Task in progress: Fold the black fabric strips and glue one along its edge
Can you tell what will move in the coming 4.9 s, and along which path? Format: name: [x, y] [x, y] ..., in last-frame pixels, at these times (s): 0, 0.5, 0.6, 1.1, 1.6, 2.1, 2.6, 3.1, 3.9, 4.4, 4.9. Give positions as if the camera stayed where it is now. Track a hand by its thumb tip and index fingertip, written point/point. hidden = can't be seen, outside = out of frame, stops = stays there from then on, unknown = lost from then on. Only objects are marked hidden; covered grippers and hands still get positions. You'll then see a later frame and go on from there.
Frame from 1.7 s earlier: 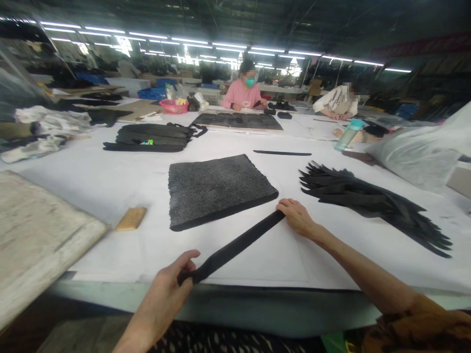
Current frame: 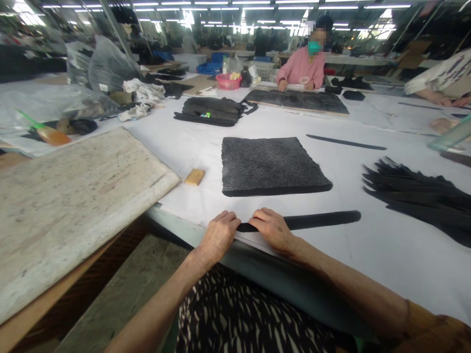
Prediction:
long black fabric strip: [293, 223] [293, 224] [293, 223] [300, 224] [283, 224] [275, 223] [271, 228] [262, 237] [245, 247] [251, 241] [258, 228]
left hand: [234, 225]/[238, 230] [237, 233]/[237, 235] [237, 233]/[238, 235] [221, 235]/[236, 231] [211, 237]/[216, 236] [224, 235]/[223, 248] [215, 243]/[214, 256] [209, 250]/[208, 260] [200, 263]/[199, 272] [198, 270]/[198, 277] [206, 250]/[206, 260]
right hand: [253, 222]/[251, 227] [255, 225]/[255, 231] [254, 226]/[254, 231] [258, 227]/[250, 225] [244, 237]/[236, 237] [243, 235]/[237, 237] [255, 235]/[253, 238] [270, 230]/[265, 235] [252, 242]/[253, 247] [268, 229]/[265, 234] [274, 215]/[269, 222]

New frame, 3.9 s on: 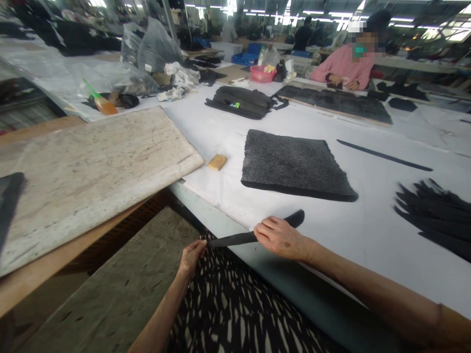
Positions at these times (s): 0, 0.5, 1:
long black fabric strip: [253, 236] [261, 231] [270, 221]
left hand: [209, 240]/[206, 249] [208, 245]/[206, 252] [217, 230]/[215, 239]
right hand: [263, 232]/[262, 237] [281, 223]/[276, 228] [289, 212]/[282, 217]

